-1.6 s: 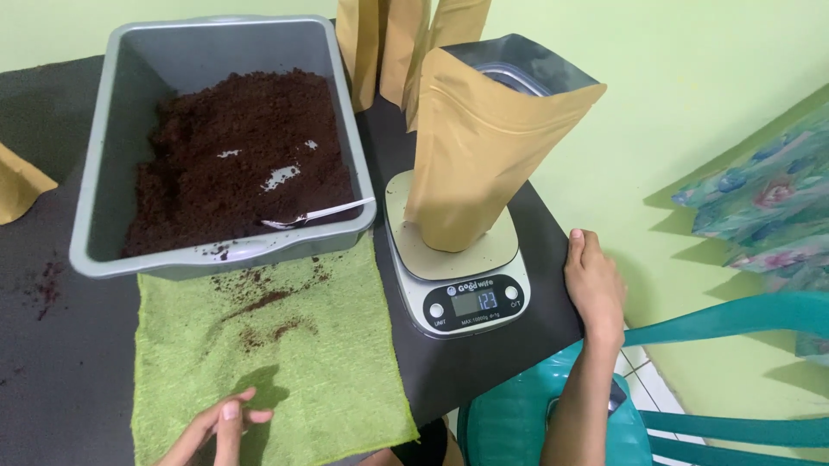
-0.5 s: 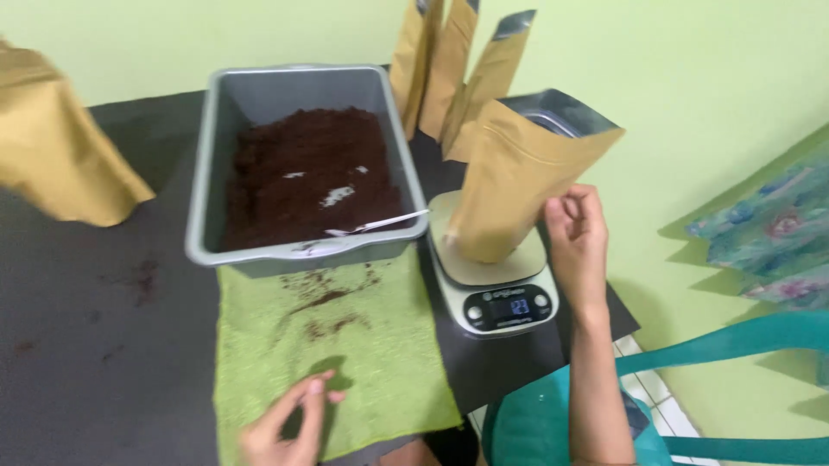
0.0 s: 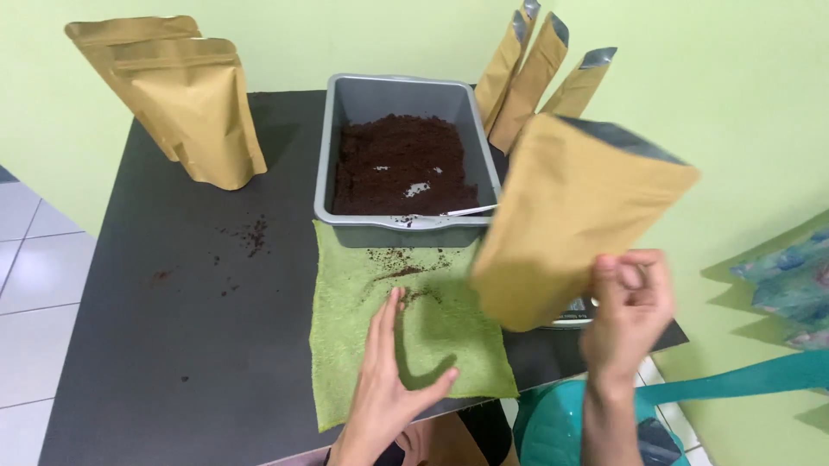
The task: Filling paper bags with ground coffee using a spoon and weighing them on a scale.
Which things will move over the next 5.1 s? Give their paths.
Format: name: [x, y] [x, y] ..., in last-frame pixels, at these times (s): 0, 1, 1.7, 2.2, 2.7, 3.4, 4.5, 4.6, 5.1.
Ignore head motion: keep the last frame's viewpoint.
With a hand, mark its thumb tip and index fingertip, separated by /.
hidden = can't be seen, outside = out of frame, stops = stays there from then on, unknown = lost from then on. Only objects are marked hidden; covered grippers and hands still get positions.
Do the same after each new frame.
brown paper pouch: [570, 217] [288, 328] [298, 323] [323, 320] [372, 297] [366, 334] [358, 273] [361, 257] [381, 240]
white-handled spoon: [460, 212] [460, 212] [460, 212] [456, 214] [450, 198] [421, 159] [432, 170] [442, 164] [500, 155]
left hand: [456, 370]/[393, 288] [378, 362]/[355, 358] [379, 360]/[365, 367] [383, 361]/[298, 311] [392, 354]/[323, 283] [395, 352]/[311, 294] [389, 314]/[311, 263] [386, 298]/[313, 251] [391, 287]/[349, 235]
right hand: [607, 255]/[618, 270] [423, 220]/[400, 207] [443, 183]/[432, 176] [470, 209]/[476, 201] [471, 188]/[469, 184] [456, 160]/[450, 162] [441, 164]/[439, 178] [452, 158]/[453, 174] [513, 148]/[520, 168]

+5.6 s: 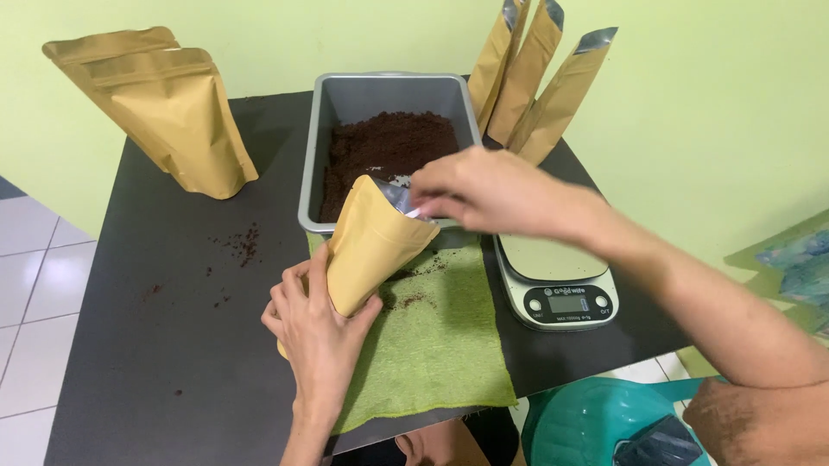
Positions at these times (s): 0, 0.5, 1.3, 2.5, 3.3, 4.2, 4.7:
brown paper pouch: [370, 249] [240, 280] [306, 268] [315, 261] [407, 304] [442, 310] [659, 217]
white-handled spoon: [414, 212] [447, 144] [414, 171] [455, 157] [448, 201] stops
left hand: [376, 298]/[327, 249] [314, 303]/[263, 289] [338, 311]/[253, 275] [344, 306]/[265, 264] [346, 325]/[354, 294] [392, 345]/[399, 330] [368, 358]/[380, 337]
right hand: [418, 214]/[417, 212] [462, 144]/[464, 146] [419, 165]/[421, 177] [472, 162]/[475, 160] [469, 352]/[474, 302] [471, 332]/[475, 323] [684, 250]/[695, 265]

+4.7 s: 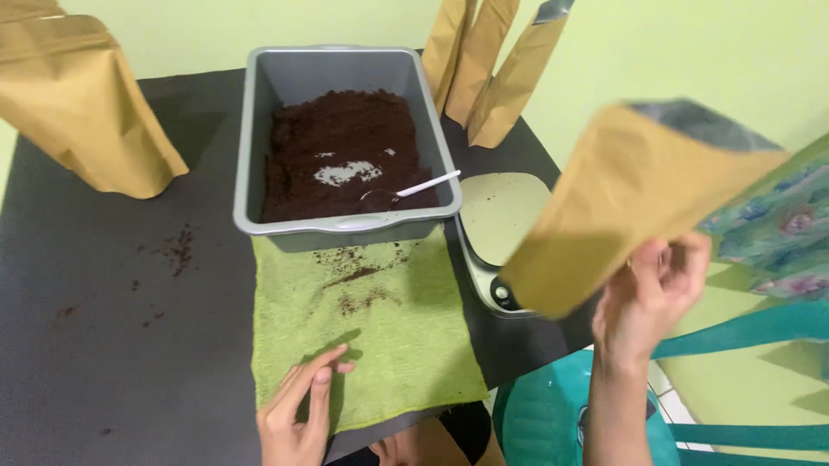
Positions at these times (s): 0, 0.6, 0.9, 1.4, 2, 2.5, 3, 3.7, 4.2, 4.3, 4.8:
brown paper pouch: [628, 201] [577, 145] [577, 145] [577, 145] [577, 145] [583, 190] [367, 325] [339, 371] [347, 368] [345, 360] [354, 351]
white-handled spoon: [411, 190] [411, 190] [411, 190] [411, 190] [411, 190] [411, 190] [411, 190] [402, 193] [423, 187] [424, 169] [416, 359]
left hand: [330, 373]/[342, 347] [337, 363]/[348, 342] [324, 361]/[343, 374] [313, 351]/[332, 351] [323, 354]/[343, 368] [342, 383]/[324, 340] [408, 404]/[294, 318] [336, 363]/[267, 338] [323, 372]/[266, 342] [326, 377]/[268, 338] [352, 366]/[270, 331]
right hand: [655, 235]/[664, 249] [616, 199]/[620, 193] [627, 230]/[625, 233] [616, 227]/[609, 245] [607, 205]/[602, 193] [588, 239]/[619, 286] [411, 368]/[416, 372] [415, 181]/[422, 191] [452, 172]/[459, 184] [450, 169]/[455, 169] [473, 364]/[471, 361]

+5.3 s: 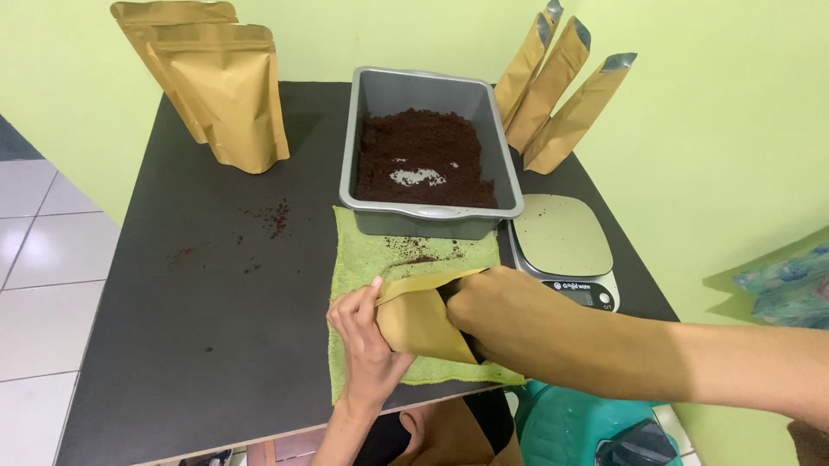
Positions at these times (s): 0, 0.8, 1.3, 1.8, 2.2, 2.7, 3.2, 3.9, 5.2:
brown paper pouch: [425, 318] [434, 313] [428, 307] [408, 292] [377, 272] [387, 282] [432, 309] [429, 306] [367, 274]
white-handled spoon: [488, 297] [466, 313] [514, 292] [529, 264] [544, 170] [503, 177] [502, 297] [487, 306] [497, 202]
left hand: [428, 328]/[373, 284] [427, 328]/[370, 280] [419, 327]/[362, 282] [425, 321]/[348, 274] [408, 311]/[324, 273] [415, 319]/[330, 276] [422, 326]/[368, 284] [422, 326]/[367, 283] [406, 311]/[319, 275]
right hand: [502, 323]/[495, 333] [483, 307]/[485, 321] [531, 285]/[537, 303] [557, 257]/[544, 268] [569, 166]/[569, 189] [539, 190]/[525, 179] [572, 309]/[534, 298] [497, 299]/[509, 314] [520, 206]/[517, 200]

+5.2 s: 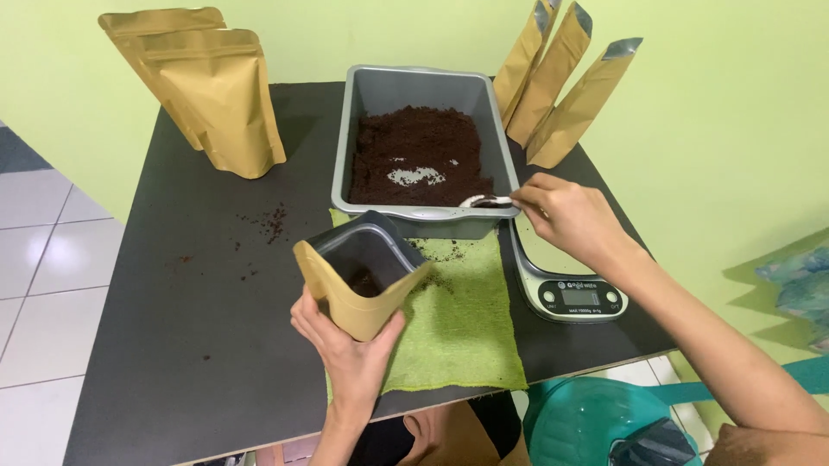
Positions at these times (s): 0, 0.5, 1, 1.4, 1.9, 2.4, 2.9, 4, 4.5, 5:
brown paper pouch: [363, 278] [444, 264] [455, 285] [577, 267] [620, 174] [609, 173] [609, 173] [609, 173] [683, 188] [493, 281]
left hand: [402, 315]/[310, 281] [480, 314]/[377, 250] [411, 302]/[420, 309] [394, 318]/[404, 295] [395, 317]/[396, 299] [390, 320]/[385, 307] [385, 311]/[384, 301] [385, 315]/[386, 301] [384, 329]/[385, 307] [378, 328]/[385, 303]
right hand: [518, 204]/[516, 198] [521, 252]/[502, 218] [489, 309]/[486, 281] [599, 301]/[616, 306] [633, 209]/[650, 219] [658, 245]/[645, 280] [656, 249]/[650, 290] [650, 213]/[661, 195] [707, 228]/[720, 255] [533, 305]/[534, 299]

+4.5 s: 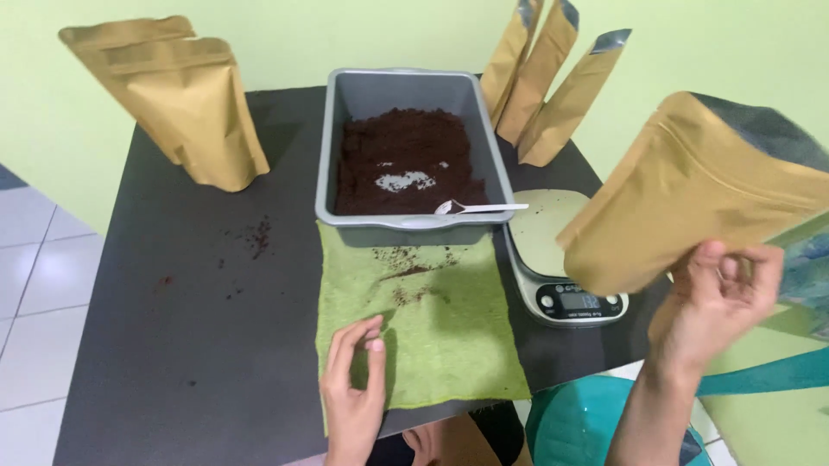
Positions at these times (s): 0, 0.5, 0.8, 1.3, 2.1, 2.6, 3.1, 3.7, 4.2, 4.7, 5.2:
brown paper pouch: [686, 194] [491, 291] [458, 306] [454, 318] [464, 332] [464, 337] [458, 342] [462, 333] [460, 332] [463, 332] [455, 326]
left hand: [378, 344]/[379, 321] [371, 344]/[379, 316] [444, 374]/[386, 285] [464, 349]/[450, 320] [454, 339]/[456, 306] [460, 354]/[464, 323] [447, 341]/[449, 309] [469, 313]/[463, 294] [447, 313]/[447, 297] [480, 323]/[465, 266] [423, 301]/[428, 287]
right hand: [714, 236]/[727, 264] [532, 317]/[534, 311] [496, 325]/[488, 303] [488, 320]/[489, 299] [486, 319]/[488, 296] [472, 336]/[461, 322] [494, 329]/[491, 308] [481, 307]/[500, 289] [518, 303]/[507, 292] [483, 320]/[523, 270] [525, 296]/[516, 291]

